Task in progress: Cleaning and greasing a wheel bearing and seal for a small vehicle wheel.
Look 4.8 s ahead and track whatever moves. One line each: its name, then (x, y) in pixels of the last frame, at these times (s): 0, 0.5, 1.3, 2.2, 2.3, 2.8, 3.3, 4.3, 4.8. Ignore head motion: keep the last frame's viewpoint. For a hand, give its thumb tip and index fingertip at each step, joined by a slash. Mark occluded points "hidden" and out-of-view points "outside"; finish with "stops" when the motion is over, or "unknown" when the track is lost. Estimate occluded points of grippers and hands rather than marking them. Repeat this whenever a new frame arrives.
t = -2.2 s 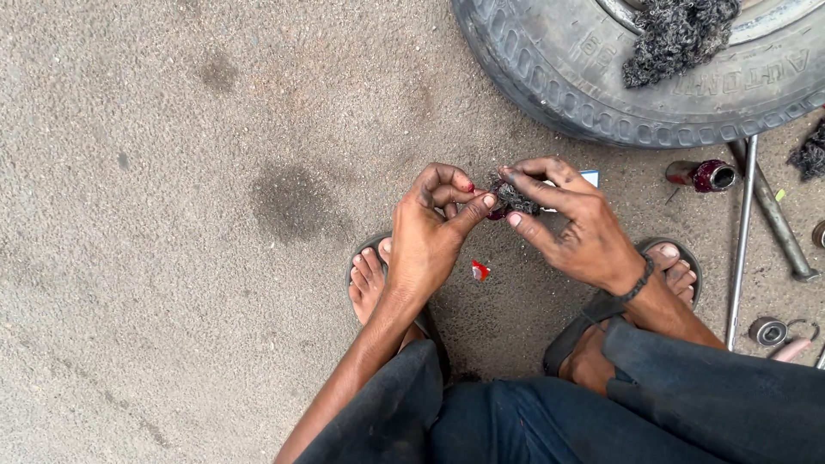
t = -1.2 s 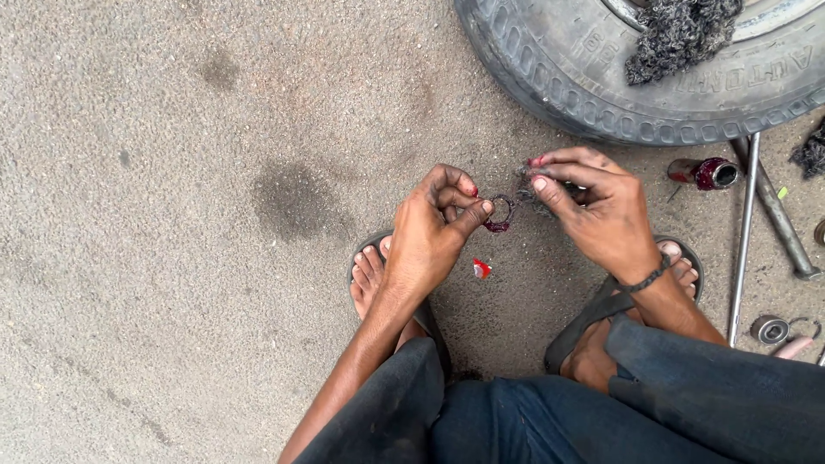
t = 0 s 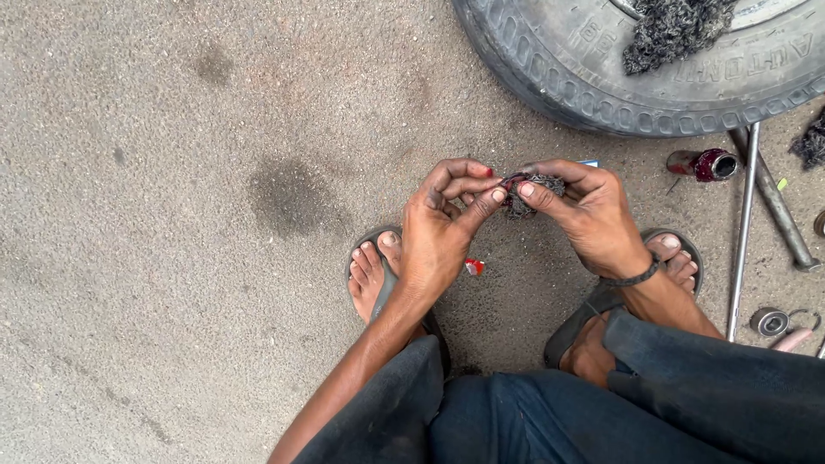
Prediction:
black rubber oil seal ring: (509, 186) (506, 205) (492, 195) (482, 181) (485, 183) (495, 181) (498, 179) (493, 174) (490, 184)
small wad of dark cotton waste: (532, 193) (533, 195) (517, 208) (532, 190) (535, 191) (511, 192) (516, 187) (512, 167) (496, 209)
left hand: (498, 194)/(484, 170) (504, 208)/(503, 160) (486, 191)/(466, 179) (471, 176)/(454, 152) (476, 178)/(459, 152) (484, 174)/(466, 150) (483, 170)/(464, 155) (486, 181)/(470, 159) (485, 184)/(465, 168)
right hand: (526, 192)/(521, 175) (513, 211)/(524, 167) (499, 218)/(501, 194) (543, 189)/(540, 161) (537, 187)/(540, 163) (525, 193)/(523, 172) (528, 175)/(525, 161) (505, 204)/(500, 181) (498, 214)/(490, 192)

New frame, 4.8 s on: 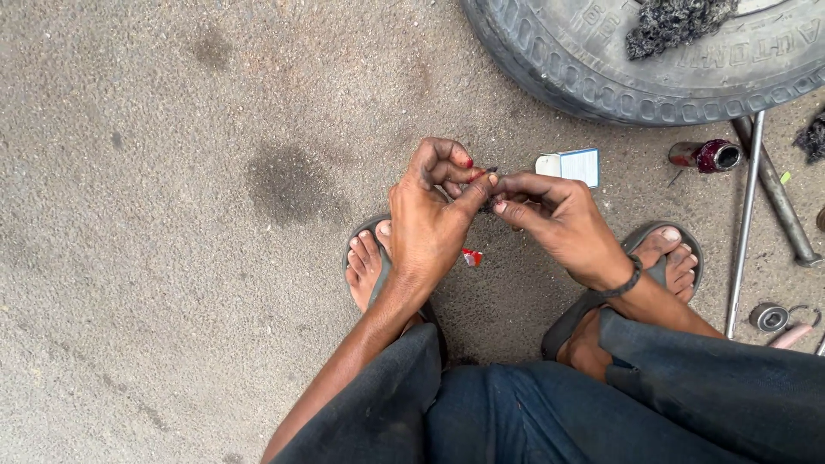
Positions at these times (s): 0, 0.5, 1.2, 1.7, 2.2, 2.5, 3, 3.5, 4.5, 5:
black rubber oil seal ring: (491, 178) (488, 170) (509, 179) (516, 189) (496, 173) (496, 178) (494, 173) (497, 172) (391, 166) (389, 165)
small wad of dark cotton waste: (496, 204) (499, 190) (513, 187) (522, 191) (516, 190) (522, 178) (511, 176) (534, 212) (471, 168) (401, 52)
left hand: (486, 178)/(466, 161) (473, 168)/(449, 150) (496, 176)/(480, 161) (520, 222)/(522, 157) (499, 194)/(495, 146) (486, 182)/(494, 151) (494, 187)/(497, 158) (490, 184)/(495, 150) (374, 162)/(393, 142) (369, 151)/(395, 136)
right hand: (499, 209)/(491, 187) (514, 200)/(527, 191) (527, 200)/(520, 187) (527, 203)/(523, 196) (540, 211)/(537, 195) (536, 189)/(542, 162) (513, 198)/(502, 178) (555, 197)/(543, 183) (488, 155)/(478, 134) (639, 77)/(657, 17)

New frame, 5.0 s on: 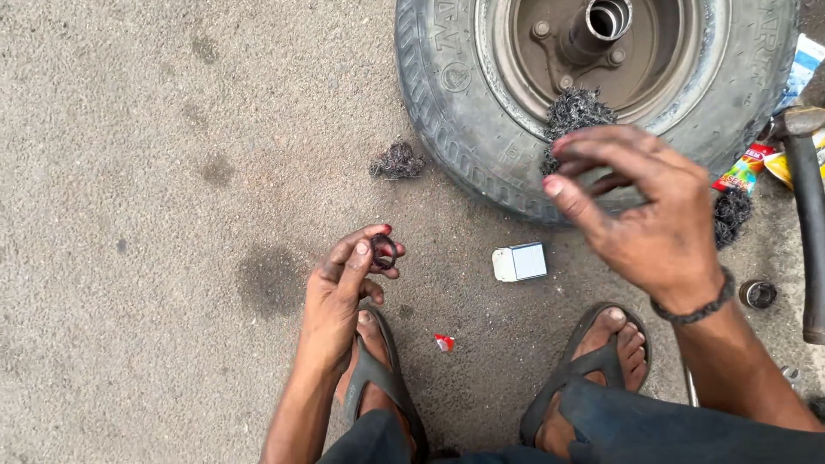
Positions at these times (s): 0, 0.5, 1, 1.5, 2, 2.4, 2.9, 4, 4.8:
large wad of grey cotton waste: (577, 122) (516, 214) (594, 235) (646, 231) (649, 228) (635, 225) (644, 236) (648, 240) (667, 232)
left hand: (368, 242)/(388, 230) (487, 221)/(495, 215) (578, 223)/(570, 208) (589, 223)/(598, 213) (607, 203)/(605, 201) (615, 185)/(609, 199) (646, 220)/(632, 216) (635, 219)/(626, 209) (679, 224)/(658, 217)
right hand: (539, 193)/(547, 156) (515, 253)/(516, 197) (578, 252)/(574, 226) (654, 237)/(644, 224) (649, 243)/(637, 235) (636, 255)/(630, 231) (637, 261)/(648, 244) (629, 261)/(645, 252) (674, 247)/(663, 236)

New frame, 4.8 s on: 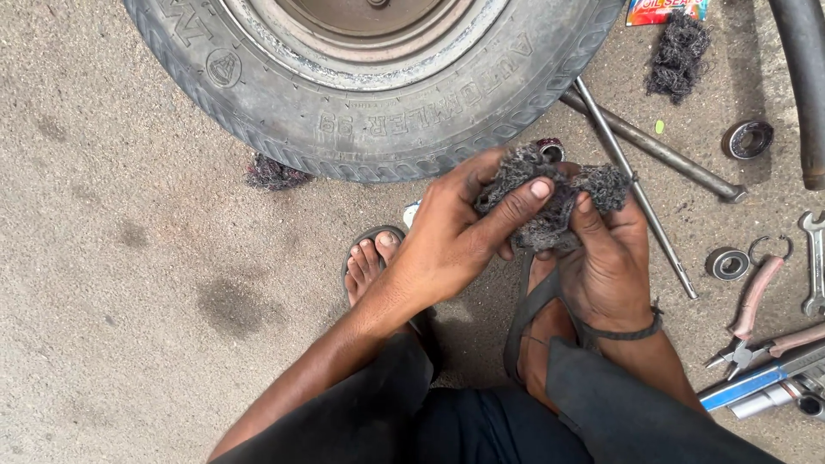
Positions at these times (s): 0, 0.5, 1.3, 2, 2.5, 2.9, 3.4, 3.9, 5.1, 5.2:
black rubber oil seal ring: hidden hidden hidden hidden hidden hidden hidden hidden (413, 114) (424, 127)
large wad of grey cotton waste: (549, 197) (555, 208) (578, 220) (544, 148) (497, 138) (539, 107) (569, 124) (555, 166) (544, 203) (568, 174)
left hand: (547, 194)/(543, 171) (540, 235)/(537, 205) (529, 263)/(542, 228) (466, 174)/(455, 138) (468, 200)/(456, 159) (471, 200)/(455, 161) (475, 213)/(467, 171) (461, 164)/(456, 142) (396, 119)/(403, 73) (401, 127)/(416, 80)
right hand: (580, 200)/(573, 181) (582, 198)/(569, 190) (580, 202)/(569, 193) (605, 138)/(602, 98) (486, 153)/(489, 94) (561, 97)/(560, 86) (576, 85)/(586, 41) (605, 96)/(608, 56) (510, 202)/(513, 173) (539, 173)/(533, 148)

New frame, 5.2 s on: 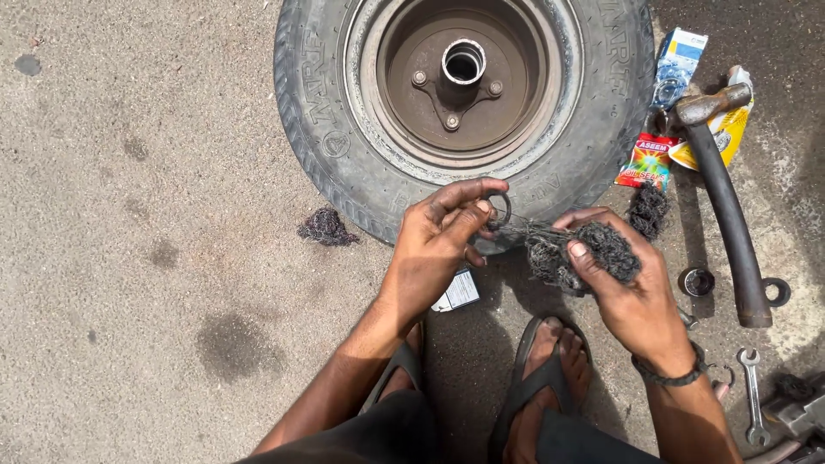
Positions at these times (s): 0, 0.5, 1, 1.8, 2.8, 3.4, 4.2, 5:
black rubber oil seal ring: (495, 209) (495, 214) (515, 229) (486, 202) (525, 227) stops
large wad of grey cotton waste: (581, 256) (551, 284) (619, 278) (575, 283) (613, 221) (558, 261) (578, 261) (574, 265)
left hand: (484, 205)/(493, 181) (481, 205)/(491, 201) (515, 236)/(519, 223) (474, 194)/(474, 188) (518, 223)/(514, 221) (511, 236)/(518, 232) (516, 242)/(528, 220) (519, 248)/(532, 222)
right hand: (562, 253)/(558, 237) (559, 294)/(536, 264) (597, 268)/(589, 230) (536, 282)/(541, 248) (602, 214)/(612, 186) (516, 275)/(542, 226) (572, 246)/(584, 241) (554, 252)/(573, 228)

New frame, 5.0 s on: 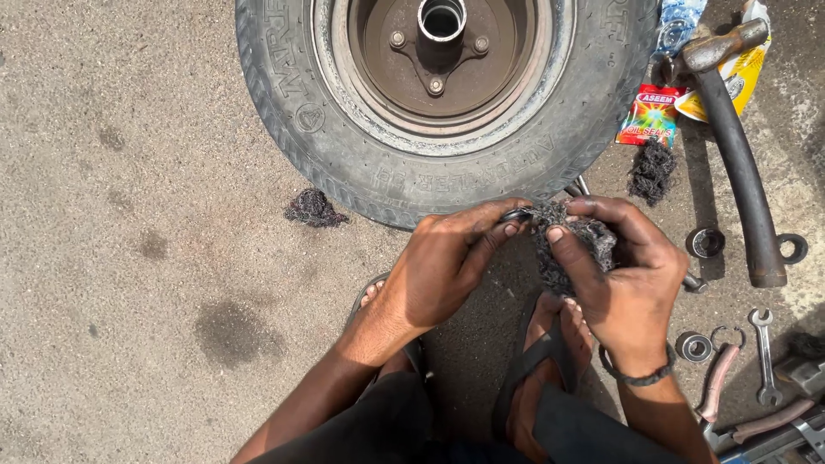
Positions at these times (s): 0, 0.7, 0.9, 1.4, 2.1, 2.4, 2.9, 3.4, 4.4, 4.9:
black rubber oil seal ring: (517, 214) (497, 203) (498, 201) (509, 199) (548, 210) (535, 206) (527, 212) (523, 229) (508, 219) (513, 225)
large wad of grey cotton waste: (574, 247) (700, 320) (616, 327) (533, 251) (550, 277) (543, 294) (559, 260) (562, 265) (581, 242) (543, 267)
left hand: (513, 232)/(527, 203) (500, 213)/(510, 191) (496, 204)/(509, 190) (507, 213)/(525, 195) (530, 241)/(548, 188) (526, 237)/(540, 177) (521, 233)/(534, 187) (532, 254)/(544, 215) (510, 233)/(506, 233) (515, 239)/(511, 246)
right hand: (552, 233)/(572, 207) (732, 264)/(689, 263) (635, 294)/(619, 290) (522, 222)/(535, 217) (563, 221)/(538, 217) (564, 228)/(527, 230) (547, 235)/(561, 214) (542, 239)/(559, 219) (553, 235)/(567, 227) (529, 241)/(542, 232)

